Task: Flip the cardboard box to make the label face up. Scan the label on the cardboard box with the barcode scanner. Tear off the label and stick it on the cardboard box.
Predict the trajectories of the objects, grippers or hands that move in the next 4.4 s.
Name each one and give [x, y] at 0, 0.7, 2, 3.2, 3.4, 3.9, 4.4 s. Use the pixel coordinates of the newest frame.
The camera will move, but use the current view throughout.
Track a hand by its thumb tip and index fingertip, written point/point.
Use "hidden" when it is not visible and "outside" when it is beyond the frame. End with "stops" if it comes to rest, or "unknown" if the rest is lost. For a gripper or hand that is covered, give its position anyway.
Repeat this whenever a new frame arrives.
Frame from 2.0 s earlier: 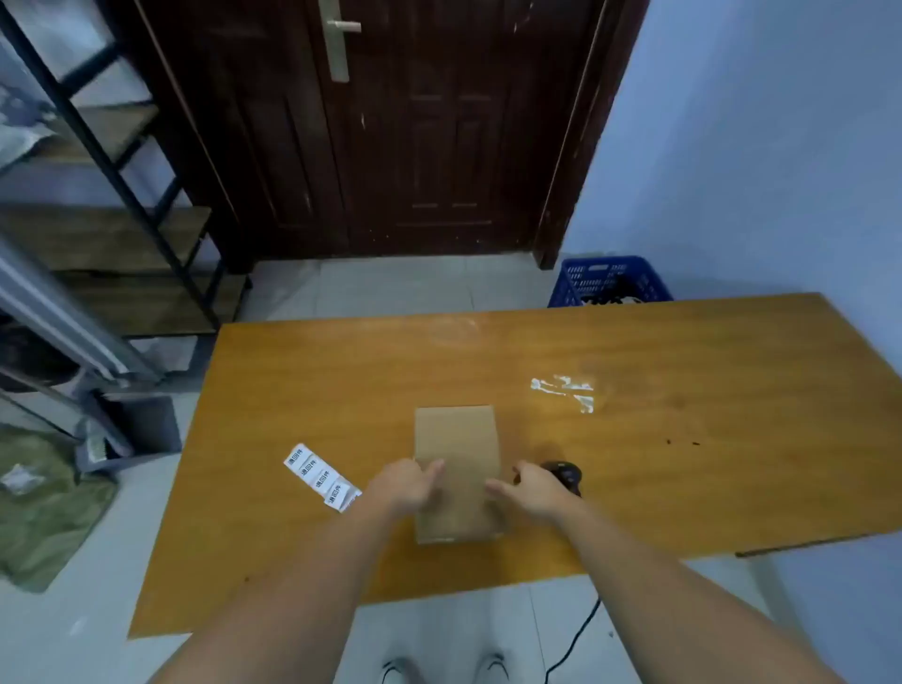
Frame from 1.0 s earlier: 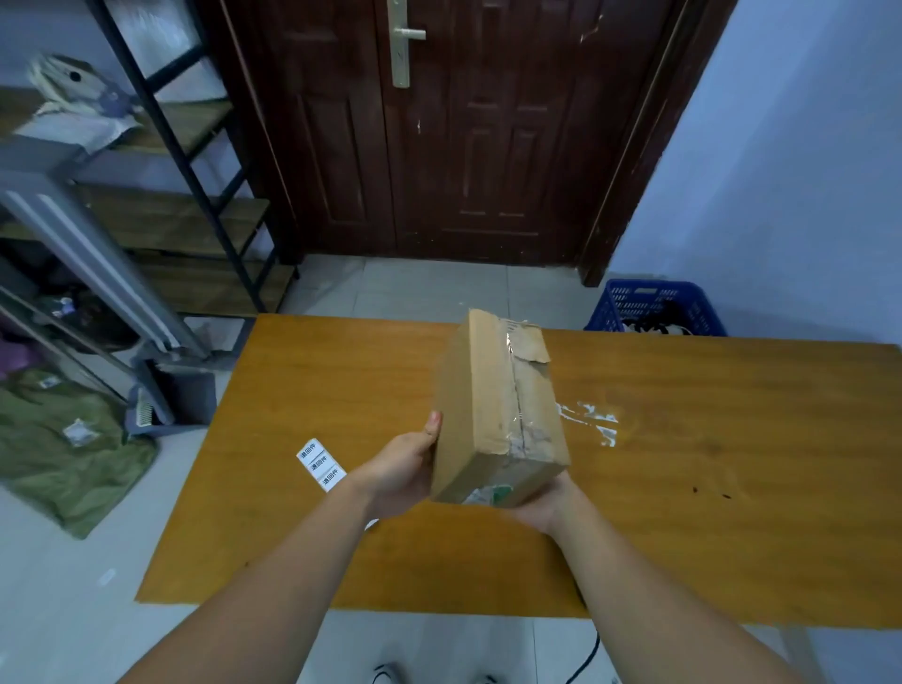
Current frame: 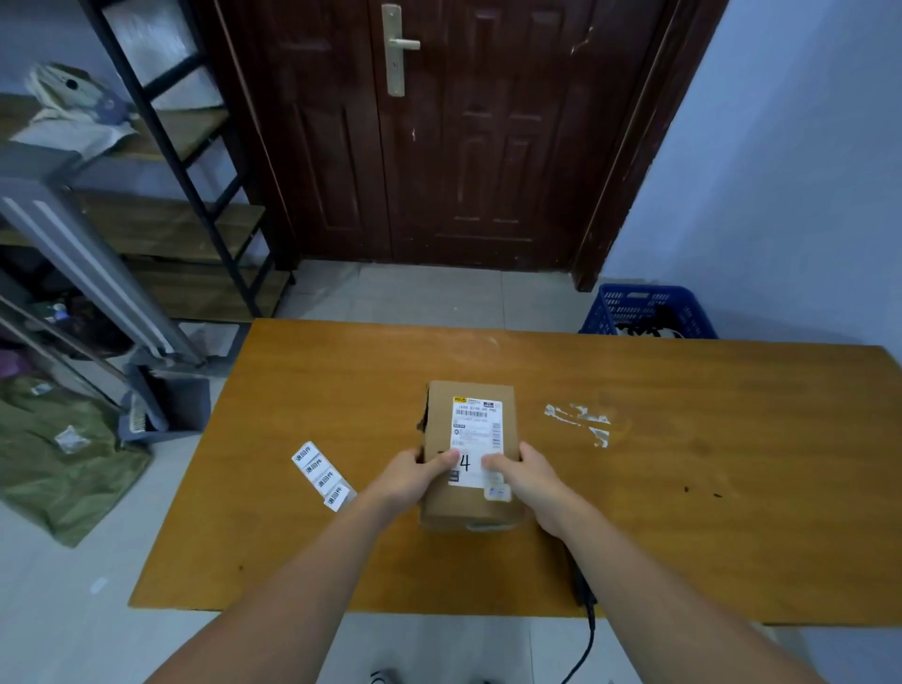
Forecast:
cardboard box: [469, 454] [463, 498] stops
black barcode scanner: [578, 571] [578, 571] [511, 473] [567, 524] [568, 532] [563, 535] [557, 533]
left hand: [460, 449]/[449, 453] [451, 496]/[437, 496] [453, 519]/[417, 541] [453, 519]/[422, 536] [452, 520]/[423, 534] [450, 520]/[416, 538] [401, 514]/[370, 530]
right hand: [482, 459]/[491, 452] [482, 510]/[496, 487] [503, 481]/[511, 499] [552, 528]/[560, 531] [554, 533]/[563, 537] [548, 540]/[561, 545] [514, 447]/[534, 408]

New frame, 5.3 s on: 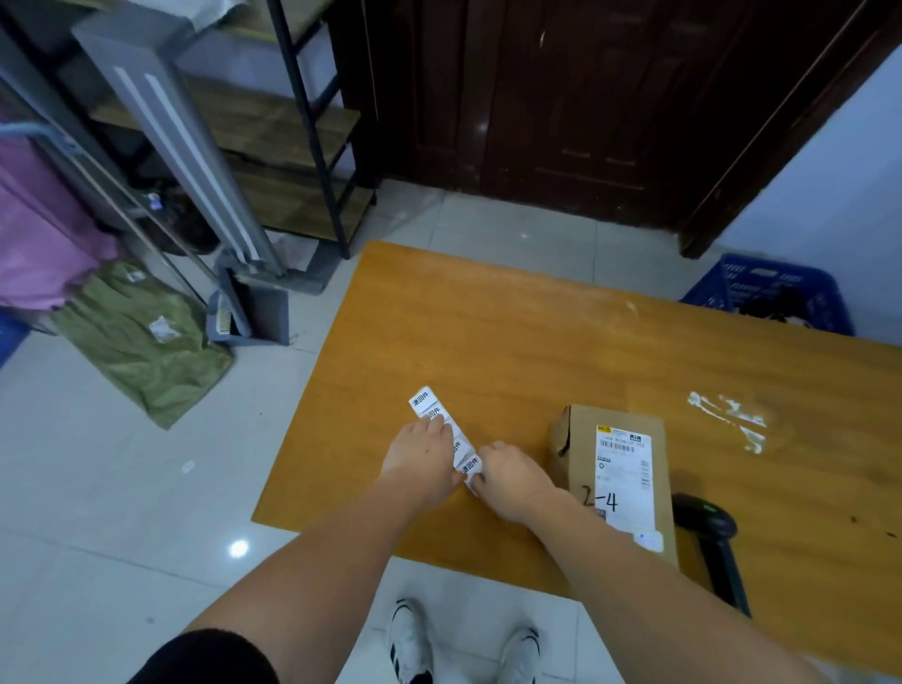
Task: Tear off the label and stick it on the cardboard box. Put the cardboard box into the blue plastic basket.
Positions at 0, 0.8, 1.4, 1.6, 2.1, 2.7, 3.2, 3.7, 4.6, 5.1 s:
small white sticker label: [469, 464] [465, 432] [575, 396] [619, 422] [663, 425] [655, 422] [649, 423] [647, 430] stops
left hand: [464, 466]/[445, 426] [464, 472]/[442, 424] [558, 399]/[557, 415] [607, 417]/[593, 430] [647, 420]/[642, 434] [638, 413]/[634, 441] [636, 414]/[612, 418] [628, 406]/[617, 411] [609, 448]/[548, 450] [629, 498]/[559, 517]
right hand: [475, 471]/[484, 467] [478, 435]/[475, 437] [566, 407]/[575, 413] [619, 417]/[625, 414] [660, 429]/[667, 426] [656, 423]/[655, 415] [650, 423]/[653, 412] [663, 416]/[652, 423] [654, 470]/[667, 451] [622, 510]/[623, 502]

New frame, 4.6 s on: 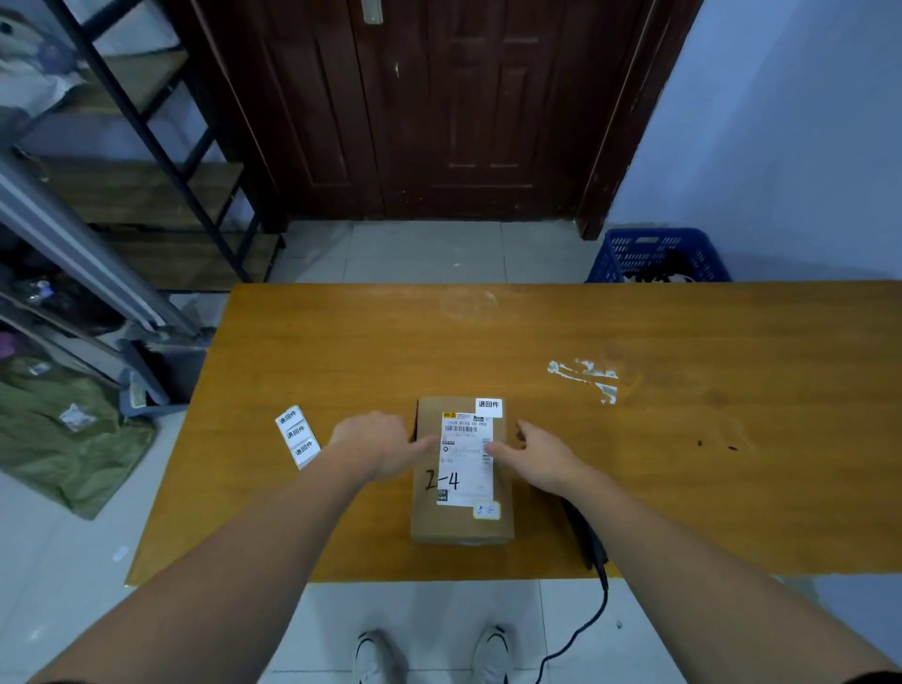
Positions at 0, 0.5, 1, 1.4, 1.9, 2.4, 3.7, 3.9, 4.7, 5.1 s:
cardboard box: [462, 468] [461, 466] [403, 367] outside hidden hidden hidden hidden outside outside
small white sticker label: [489, 406] [489, 406] [422, 285] outside hidden hidden hidden hidden hidden hidden
left hand: [441, 429]/[393, 445] [460, 470]/[426, 505] [389, 364]/[365, 417] outside unknown
right hand: [488, 440]/[512, 421] [464, 484]/[482, 477] [407, 359]/[434, 382] outside unknown

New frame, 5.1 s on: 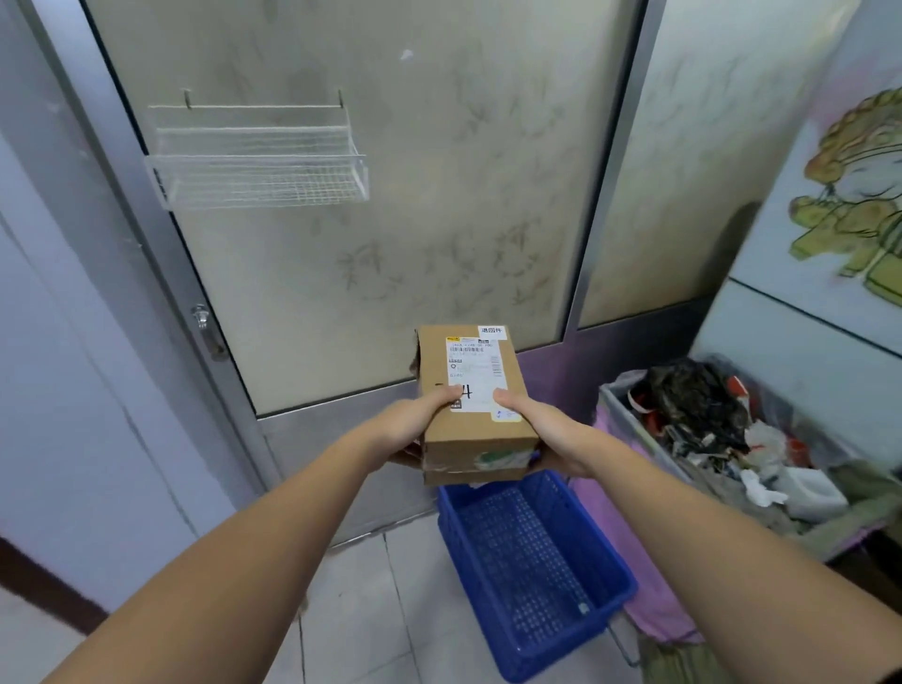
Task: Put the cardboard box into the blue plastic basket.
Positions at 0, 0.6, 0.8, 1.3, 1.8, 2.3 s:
cardboard box: [474, 401] [526, 359] [545, 360] [551, 375] [518, 460] [512, 499]
small white sticker label: [492, 331] [557, 316] [575, 324] [581, 355] [543, 454] [533, 494]
left hand: [462, 385]/[458, 422] [522, 336]/[513, 366] [540, 342]/[524, 364] [543, 369]/[539, 379] [509, 455]/[511, 458] [502, 493]/[502, 495]
right hand: [492, 394]/[485, 413] [539, 354]/[530, 377] [553, 356]/[548, 373] [555, 375]/[564, 392] [513, 466]/[519, 476] [507, 508]/[514, 517]

